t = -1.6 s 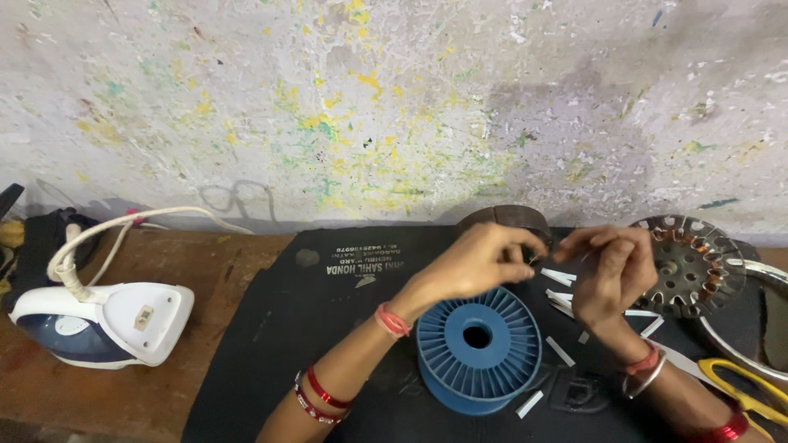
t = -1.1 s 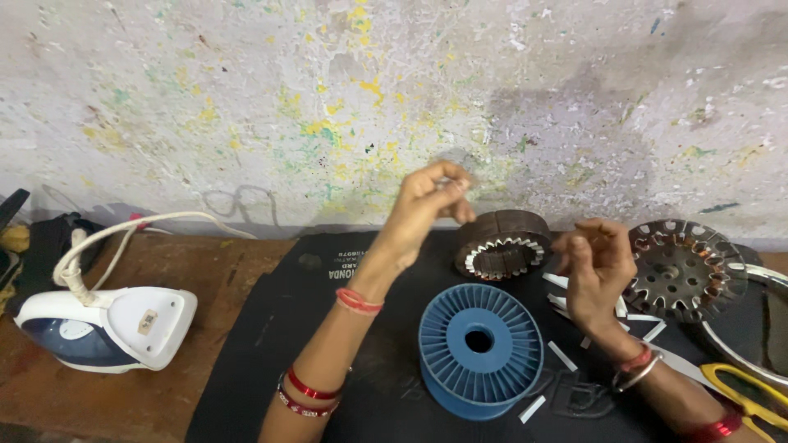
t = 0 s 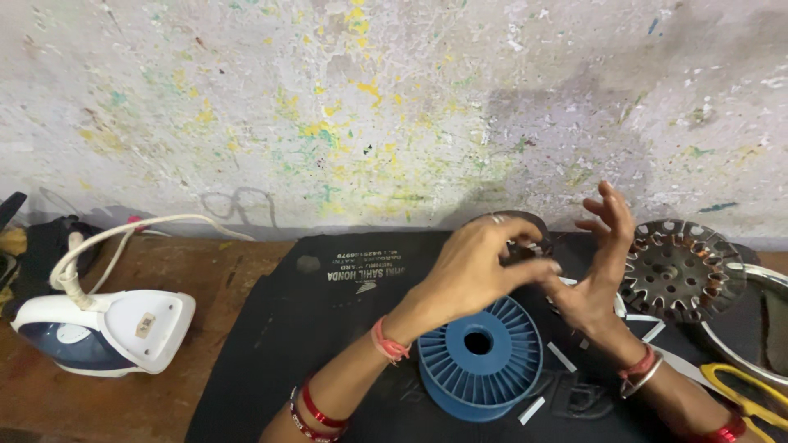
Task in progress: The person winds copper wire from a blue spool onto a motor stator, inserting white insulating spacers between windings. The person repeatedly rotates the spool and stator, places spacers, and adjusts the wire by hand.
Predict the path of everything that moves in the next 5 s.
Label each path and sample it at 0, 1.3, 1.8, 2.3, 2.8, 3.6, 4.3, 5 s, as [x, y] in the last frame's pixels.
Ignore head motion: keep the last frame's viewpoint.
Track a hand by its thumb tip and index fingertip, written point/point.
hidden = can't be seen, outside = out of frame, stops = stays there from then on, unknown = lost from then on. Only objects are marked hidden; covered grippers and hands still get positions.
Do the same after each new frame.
thin copper wire: [552, 268] [497, 238] [496, 218] [524, 255] [481, 226] [486, 179] [421, 207] [401, 234]
left hand: [549, 269]/[536, 241] [458, 193]/[460, 193] [429, 162]/[435, 140] [463, 205]/[462, 162] [439, 191]/[437, 197] [428, 187]/[425, 193] [420, 171]/[430, 191] [382, 146]/[399, 154]
right hand: [531, 274]/[611, 195] [529, 253]/[522, 245] [573, 238]/[552, 239] [572, 242]/[552, 238] [604, 231]/[578, 228] [559, 169]/[554, 163] [572, 111]/[565, 111] [577, 111]/[586, 100]

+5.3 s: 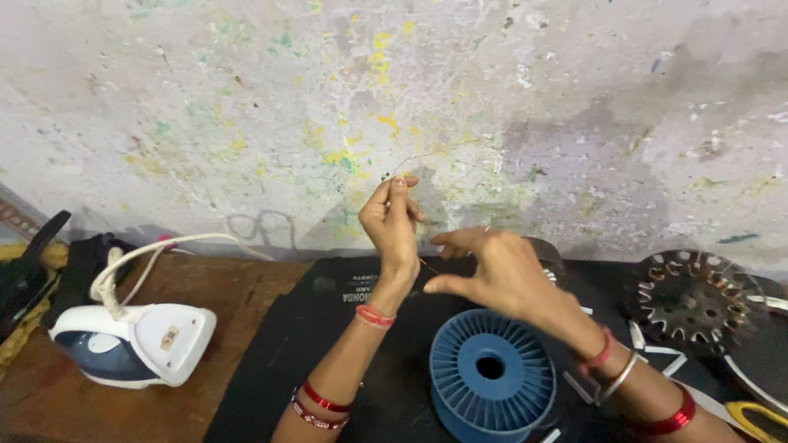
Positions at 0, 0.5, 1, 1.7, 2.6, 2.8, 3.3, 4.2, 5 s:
thin copper wire: [416, 240] [434, 248] [439, 245] [444, 229] [482, 215] [495, 205] [453, 180] [487, 204] [500, 202]
left hand: [398, 179]/[416, 184] [359, 171]/[379, 173] [362, 164]/[382, 164] [425, 183]/[443, 184] [394, 259]/[387, 221] [394, 231]/[362, 139] [358, 165]/[365, 184] [425, 179]/[427, 167] [465, 199]/[485, 227]
right hand: [436, 288]/[439, 242] [526, 211]/[518, 219] [556, 231]/[563, 234] [456, 256]/[449, 254] [535, 187]/[528, 188] [540, 184]/[533, 183] [559, 174]/[551, 173] [543, 178]/[535, 175] [540, 181]/[530, 181]

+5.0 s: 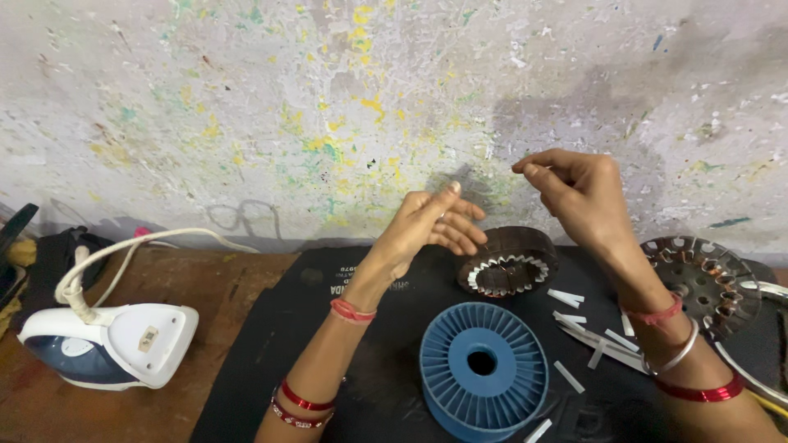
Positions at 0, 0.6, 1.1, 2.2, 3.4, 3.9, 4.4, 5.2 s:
thin copper wire: [490, 191] [488, 196] [475, 206] [472, 209] [475, 208] [478, 211] [474, 208] [479, 204]
left hand: [453, 188]/[474, 217] [463, 209]/[476, 202] [463, 205]/[460, 194] [458, 201]/[455, 191] [461, 207]/[461, 197] [468, 223]/[463, 219] [467, 217]/[469, 215] [473, 218]/[475, 211]
right hand: [531, 168]/[521, 168] [515, 181]/[506, 178] [500, 206]/[494, 178] [487, 217]/[481, 218] [489, 205]/[484, 202] [491, 195]/[491, 192] [484, 202]/[483, 198] [482, 204]/[481, 200]

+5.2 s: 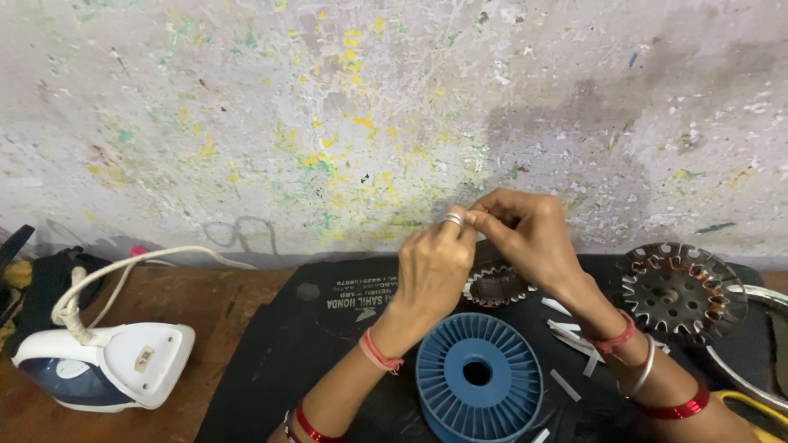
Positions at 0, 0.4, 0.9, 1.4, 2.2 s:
thin copper wire: [470, 218] [483, 212] [477, 210] [469, 204] [452, 187]
left hand: [465, 231]/[466, 224] [472, 227]/[479, 215] [484, 242]/[475, 218] [443, 217]/[440, 218] [350, 172]/[361, 204]
right hand: [472, 217]/[472, 213] [489, 198]/[484, 201] [489, 198]/[484, 203] [493, 192]/[495, 196] [542, 175]/[552, 177]

